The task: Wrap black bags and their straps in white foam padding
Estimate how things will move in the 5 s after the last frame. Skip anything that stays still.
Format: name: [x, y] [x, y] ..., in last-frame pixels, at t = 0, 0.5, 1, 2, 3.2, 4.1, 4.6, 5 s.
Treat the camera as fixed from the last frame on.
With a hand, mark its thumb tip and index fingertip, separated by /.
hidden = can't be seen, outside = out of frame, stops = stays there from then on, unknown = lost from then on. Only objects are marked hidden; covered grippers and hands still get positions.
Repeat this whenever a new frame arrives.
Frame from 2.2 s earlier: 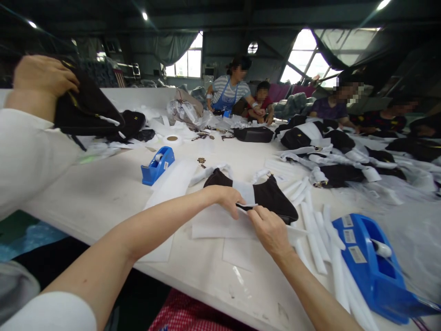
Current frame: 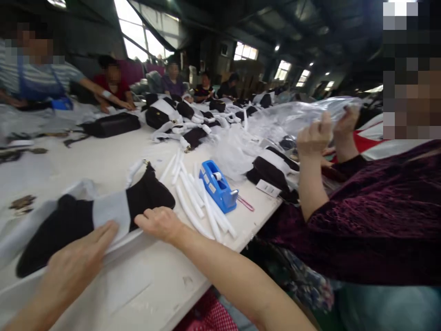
black handbag: [103, 216] [107, 217] [114, 220] stops
white foam wrapping band: [110, 211] [107, 217] stops
folded white foam sheet: [114, 250] [123, 247] [133, 244] [128, 243] [125, 249] [122, 249] [123, 251] [125, 252]
white foam tube: hidden [196, 203] [210, 182] [121, 252] [62, 293] [49, 297] stops
left hand: [95, 246]/[123, 231] [92, 252]/[117, 233] [98, 251]/[112, 243] [101, 252]/[114, 243] [113, 246]/[115, 242] [113, 245]/[119, 234] stops
right hand: [139, 219]/[141, 221] [196, 220]/[198, 219] [203, 218]/[205, 212] [132, 247]/[129, 248] [145, 228]/[136, 229] [129, 248]/[118, 229] [136, 243]/[113, 242] [136, 249]/[118, 238]

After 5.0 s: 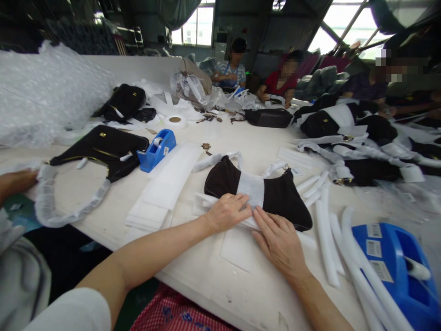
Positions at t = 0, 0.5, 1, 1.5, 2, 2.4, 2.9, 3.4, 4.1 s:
left hand: [246, 212]/[249, 208] [244, 211]/[248, 208] [245, 212]/[249, 207] [247, 213]/[249, 208] [239, 217]/[245, 216] [237, 230]/[239, 220] [235, 218]/[234, 223] [237, 213]/[237, 211] [238, 204]/[236, 211]
right hand: [255, 230]/[253, 211] [270, 253]/[253, 242] [253, 244]/[244, 239] [253, 231]/[247, 229] [258, 234]/[248, 227] [258, 236]/[251, 223] [261, 236]/[250, 230] [257, 220]/[259, 217] [256, 215]/[253, 211]

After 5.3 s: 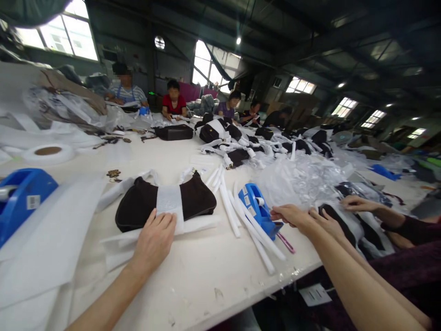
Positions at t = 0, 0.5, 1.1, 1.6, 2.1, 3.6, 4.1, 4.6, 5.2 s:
folded white foam sheet: [172, 231] [169, 230] [178, 235] [179, 232] [182, 231] [174, 229] [174, 229] [180, 231] [149, 240]
piece of clear tape: hidden hidden [198, 213] [172, 209] [173, 209] hidden hidden hidden hidden
piece of clear tape: hidden hidden hidden hidden hidden [271, 210] [278, 212] [273, 209] [158, 213]

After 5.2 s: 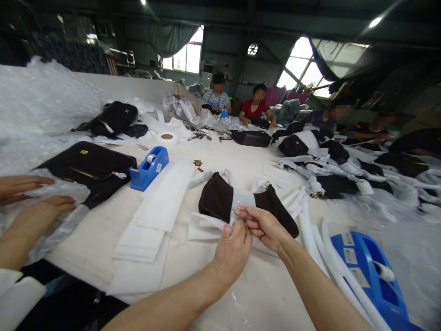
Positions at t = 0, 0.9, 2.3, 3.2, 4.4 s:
black handbag: [246, 206] [247, 206] [247, 208] [253, 212] [249, 207]
white foam wrapping band: [243, 203] [243, 201] [244, 208] [246, 215] [242, 212]
folded white foam sheet: [220, 230] [219, 229] [249, 237] [245, 238] [248, 235]
left hand: [247, 238]/[248, 228] [248, 238]/[249, 223] [241, 238]/[247, 228] [185, 219]/[192, 199] [205, 227]/[209, 222]
right hand: [245, 209]/[241, 211] [235, 214]/[237, 209] [274, 201]/[267, 203] [320, 256]/[319, 248] [284, 248]/[278, 247]

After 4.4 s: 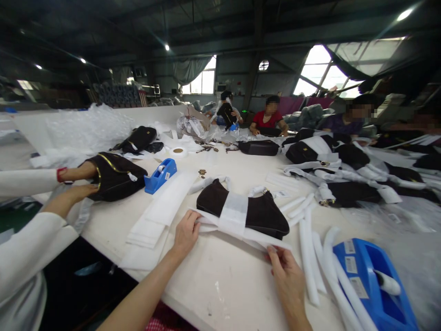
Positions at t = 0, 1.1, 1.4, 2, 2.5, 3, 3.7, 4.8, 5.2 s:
black handbag: [240, 210] [240, 210] [239, 212] [239, 215] [240, 213] [240, 213] [240, 211] [238, 186] [234, 183]
white foam wrapping band: [234, 213] [235, 214] [235, 215] [235, 218] [237, 217] [236, 218] [236, 217] [234, 180] [234, 183]
folded white foam sheet: [236, 234] [231, 233] [229, 235] [232, 239] hidden hidden [230, 239] [244, 198] [211, 186]
white foam tube: [214, 226] hidden hidden hidden hidden hidden hidden [252, 202] [210, 164]
left hand: [198, 223]/[202, 220] [204, 220]/[209, 225] [206, 226]/[207, 229] [211, 220]/[216, 222] [211, 224]/[215, 226] [212, 225]/[216, 227] [211, 226]/[217, 223] [237, 204]/[243, 194] [218, 184]/[213, 174]
right hand: [270, 248]/[269, 250] [255, 241]/[247, 229] [259, 245]/[248, 237] [253, 240]/[254, 233] [257, 242]/[252, 242] [255, 242]/[252, 241] [247, 245]/[253, 239] [300, 280]/[301, 270] [268, 238]/[262, 234]

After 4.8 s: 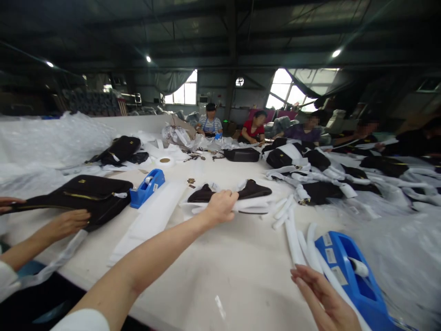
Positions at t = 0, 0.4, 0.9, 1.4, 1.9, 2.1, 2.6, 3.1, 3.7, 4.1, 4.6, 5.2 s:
black handbag: [229, 193] [227, 191] [227, 229] [226, 227] [226, 227] [227, 227] [226, 232] [228, 235] [228, 235] [228, 230] stops
white foam wrapping band: [225, 188] [227, 191] [224, 235] [225, 234] [226, 235] [226, 235] [225, 237] [226, 240] [226, 239] [226, 234] [226, 237] [228, 231]
folded white foam sheet: [237, 205] [206, 195] [224, 261] [221, 260] [223, 264] [222, 264] [220, 265] hidden hidden hidden [218, 267] [224, 265]
white foam tube: [245, 208] [204, 174] hidden hidden hidden hidden hidden hidden hidden hidden hidden hidden
left hand: [230, 212]/[236, 201] [213, 193]/[206, 184] [218, 257]/[219, 255] [200, 235]/[209, 228] [205, 236]/[208, 241] [208, 237]/[208, 245] [201, 248]/[207, 252] [203, 253]/[205, 261] [201, 260]/[208, 261] [200, 254]/[210, 256] [213, 217]/[217, 206] [228, 256]/[235, 234]
right hand: [295, 279]/[294, 269] [263, 242]/[256, 239] [256, 240]/[275, 230] [250, 251]/[246, 245] [248, 255]/[244, 251] [252, 256]/[247, 256] [245, 264]/[241, 262] [249, 277]/[239, 272] [251, 281]/[235, 271] [251, 278]/[236, 267] [252, 276]/[236, 267] [255, 251]/[250, 243]

